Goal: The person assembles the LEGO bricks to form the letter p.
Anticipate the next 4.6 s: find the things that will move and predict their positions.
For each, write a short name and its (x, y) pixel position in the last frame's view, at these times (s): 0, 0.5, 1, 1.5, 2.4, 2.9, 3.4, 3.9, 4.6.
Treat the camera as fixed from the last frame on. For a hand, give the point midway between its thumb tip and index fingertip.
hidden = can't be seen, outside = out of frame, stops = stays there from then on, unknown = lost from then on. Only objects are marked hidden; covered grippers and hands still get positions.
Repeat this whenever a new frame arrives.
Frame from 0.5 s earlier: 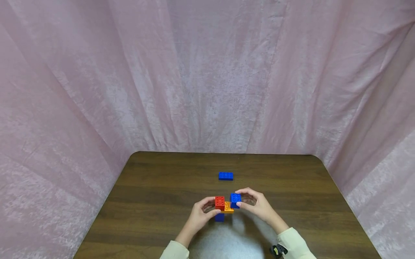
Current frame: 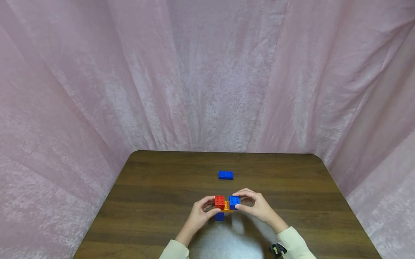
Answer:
right hand: (232, 200) (232, 200) (232, 200) (231, 200) (233, 191) (230, 175) (228, 169) (228, 169) (228, 174)

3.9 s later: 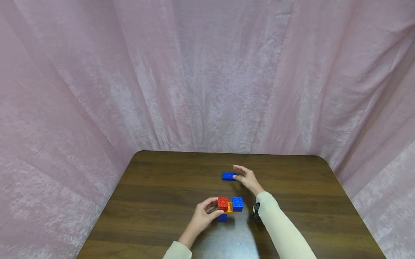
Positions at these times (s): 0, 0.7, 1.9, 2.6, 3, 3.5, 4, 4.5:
long blue brick: (229, 176) (229, 176) (230, 176) (231, 172) (229, 175) (228, 182) (230, 192) (229, 198)
right hand: (232, 171) (232, 175) (233, 176) (233, 172) (232, 175) (232, 182) (234, 191) (234, 197)

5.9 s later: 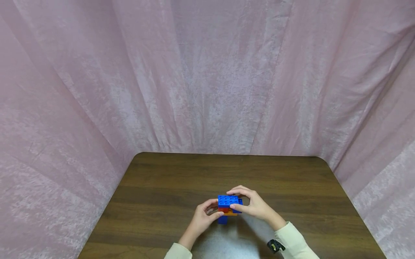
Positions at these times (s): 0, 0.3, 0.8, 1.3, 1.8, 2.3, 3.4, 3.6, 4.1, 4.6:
small square blue brick: (240, 203) (240, 203) (240, 203) (240, 203) (240, 203) (240, 203) (238, 210) (238, 208) (238, 200) (236, 191)
long blue brick: (228, 201) (228, 201) (228, 202) (228, 202) (228, 202) (228, 202) (228, 202) (228, 199) (228, 189) (227, 180)
red, yellow and blue brick stack: (224, 212) (224, 212) (224, 212) (224, 212) (224, 212) (224, 212) (223, 214) (223, 212) (223, 207) (222, 199)
left hand: (220, 206) (220, 206) (220, 206) (220, 206) (220, 207) (221, 207) (218, 211) (218, 209) (218, 204) (217, 198)
right hand: (228, 200) (226, 200) (225, 200) (226, 200) (226, 201) (227, 200) (239, 204) (239, 203) (239, 194) (237, 188)

